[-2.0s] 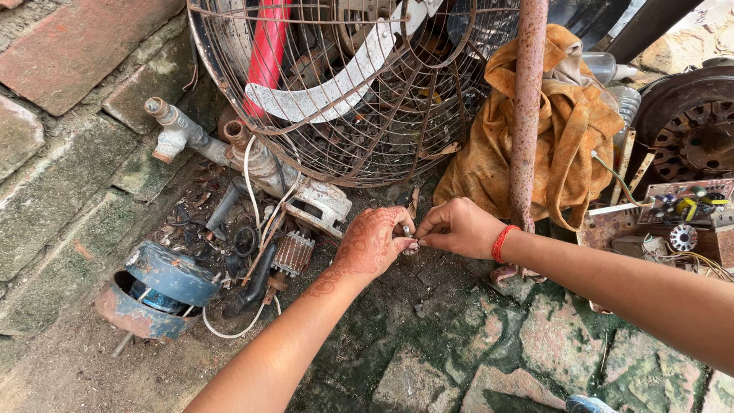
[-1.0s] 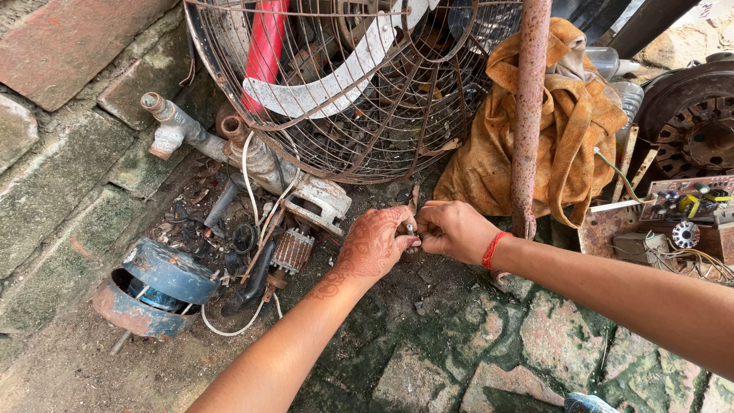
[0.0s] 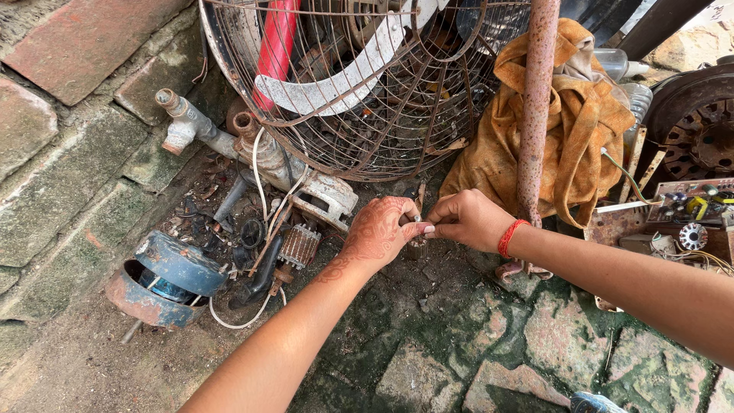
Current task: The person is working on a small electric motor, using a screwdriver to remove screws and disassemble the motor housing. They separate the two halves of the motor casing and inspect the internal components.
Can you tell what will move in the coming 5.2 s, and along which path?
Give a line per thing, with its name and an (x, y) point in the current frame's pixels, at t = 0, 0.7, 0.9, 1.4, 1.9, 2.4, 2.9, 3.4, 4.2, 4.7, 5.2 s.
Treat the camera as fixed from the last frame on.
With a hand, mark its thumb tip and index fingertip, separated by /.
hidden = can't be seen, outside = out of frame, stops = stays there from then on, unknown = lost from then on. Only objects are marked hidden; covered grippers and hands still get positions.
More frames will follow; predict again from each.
right hand: (428, 237)/(427, 229) (434, 230)/(430, 222) (431, 233)/(431, 225) (436, 231)/(432, 225) (437, 235)/(434, 224) (448, 227)/(442, 223) (431, 235)/(431, 227) (440, 239)/(440, 226) (434, 247)/(433, 231) (432, 239)/(435, 230) (438, 237)/(440, 229)

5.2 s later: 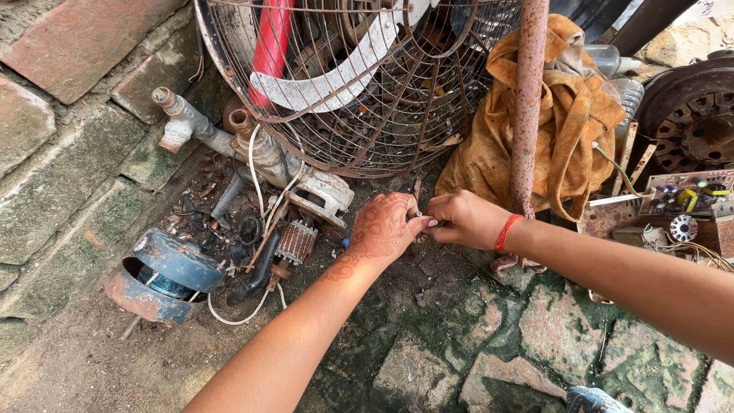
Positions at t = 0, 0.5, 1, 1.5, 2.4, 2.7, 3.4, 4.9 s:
small cylindrical motor rotor: (422, 223) (424, 224) (427, 225) (433, 222) (433, 228) (432, 227) (427, 233) (429, 237)
left hand: (432, 224)/(411, 219) (437, 226)/(412, 220) (440, 227)/(417, 222) (442, 227)/(422, 222) (447, 235)/(422, 227) (443, 234)/(420, 225) (432, 232)/(418, 229) (438, 230)/(420, 229)

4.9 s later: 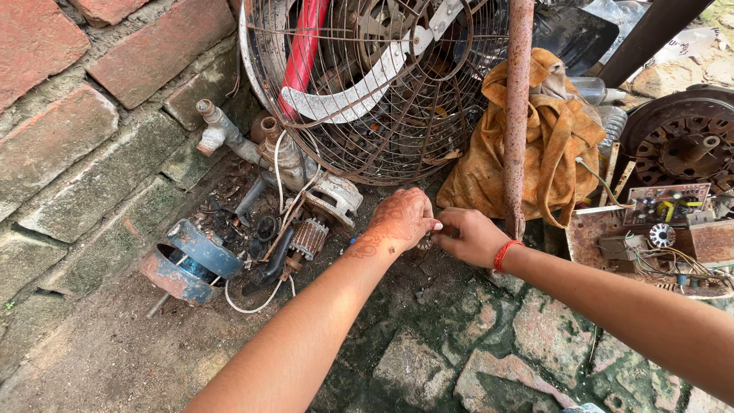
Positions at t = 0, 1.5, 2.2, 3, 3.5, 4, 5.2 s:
small cylindrical motor rotor: (432, 235) (429, 219) (418, 232) (438, 229) (514, 202) (670, 170) hidden
rusty wire fan guard: (377, 78) (377, 78) (377, 78) (377, 78) (377, 78) (377, 78) (391, 104)
left hand: (440, 228)/(424, 227) (414, 188)/(420, 180) (408, 254)/(405, 221) (420, 246)/(418, 212) (496, 217)/(495, 182) (480, 208)/(483, 175) (247, 203)/(243, 171)
right hand: (436, 240)/(442, 233) (425, 239)/(434, 217) (421, 251)/(427, 221) (433, 248)/(442, 222) (519, 220)/(528, 195) (671, 180)/(686, 162) (348, 90)/(339, 43)

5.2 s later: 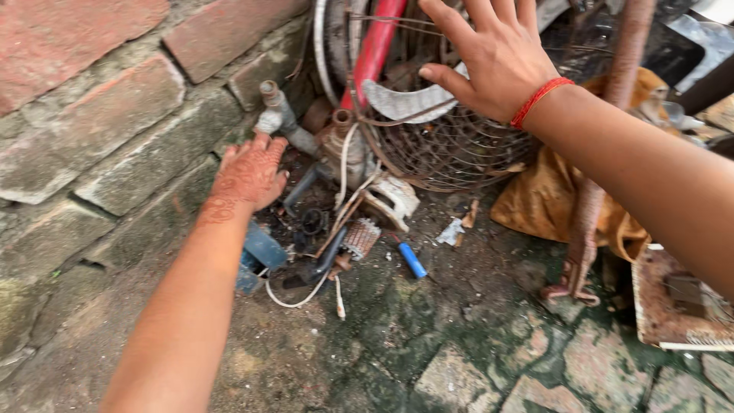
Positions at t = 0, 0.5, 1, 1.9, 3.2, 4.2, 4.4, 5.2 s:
rusty wire fan guard: (464, 86) (460, 72) (476, 62) (497, 31) (491, 27) (480, 37) (483, 35) (453, 51)
curved black plastic handle: (322, 262) (322, 262) (322, 262) (315, 255) (297, 212) hidden hidden hidden
white electrical cord: (342, 211) (342, 211) (342, 211) (342, 211) (342, 211) (356, 193) (354, 198) (357, 175)
left hand: (283, 179)/(281, 143) (301, 177)/(285, 157) (319, 220)/(304, 227) (317, 276)/(311, 253) (306, 175)/(306, 167) (355, 200)/(352, 208) (351, 198)/(345, 212) (319, 180)/(299, 150)
right hand: (431, 65)/(434, 6) (419, 43)/outside (426, 40)/outside (427, 42)/outside (430, 39)/outside (439, 48)/outside (439, 43)/outside (334, 242)/(333, 217)

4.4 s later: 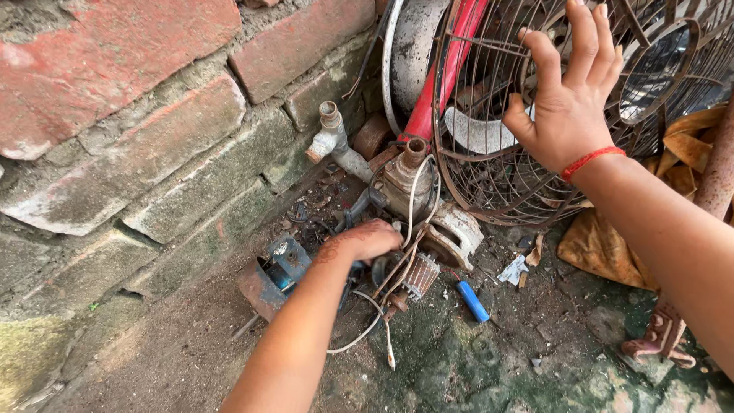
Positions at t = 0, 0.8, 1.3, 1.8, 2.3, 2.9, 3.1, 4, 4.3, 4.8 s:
rusty wire fan guard: (570, 98) (559, 110) stops
flat dark metal strip: hidden hidden hidden (358, 231) (349, 243) (345, 244) (346, 234) (376, 202) (383, 203) (407, 224)
white electrical cord: (407, 241) (417, 220) (420, 231) (406, 261) (401, 263) (402, 260) (403, 259) (414, 253) stops
left hand: (399, 240)/(391, 252) (374, 220)/(355, 189) (398, 249)/(400, 248) (390, 279)/(395, 249) (395, 270)/(392, 257) (399, 261)/(390, 252) (398, 267)/(392, 252) (379, 248)/(370, 218) (385, 248)/(370, 203) (370, 256)/(355, 215)
right hand: (517, 100)/(526, 42) (389, 287)/(388, 261) (411, 296)/(408, 274) (417, 285)/(401, 269) (406, 265)/(401, 261) (398, 263)/(396, 261) (398, 262)/(396, 262) (386, 211)/(401, 221) (398, 202)/(409, 199) (452, 207)/(455, 209)

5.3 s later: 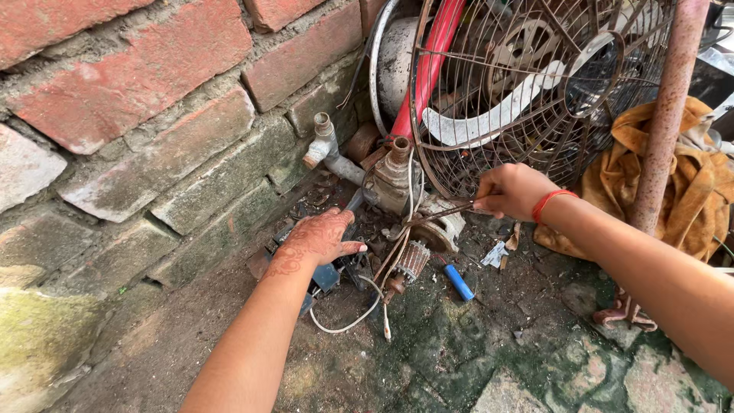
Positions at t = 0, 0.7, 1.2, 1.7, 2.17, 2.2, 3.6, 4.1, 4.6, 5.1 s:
flat dark metal strip: (442, 213) (430, 219) (431, 190) (427, 220) (429, 199) (430, 198) outside hidden hidden hidden
left hand: (362, 251)/(347, 217) (350, 250)/(343, 224) (352, 248)/(348, 213) (370, 243)/(367, 207) (417, 213)/(403, 201) (415, 210)/(402, 206) (462, 228)/(456, 211) (444, 235)/(448, 213) (356, 249)/(360, 226) (341, 264)/(344, 235)
right hand: (471, 204)/(481, 207) (455, 214)/(459, 217) (465, 198)/(463, 207) (467, 212)/(460, 212) (461, 181)/(450, 186) (463, 181)/(451, 186) outside (707, 185)/(720, 180) (441, 199)/(419, 159) (429, 221)/(403, 162)

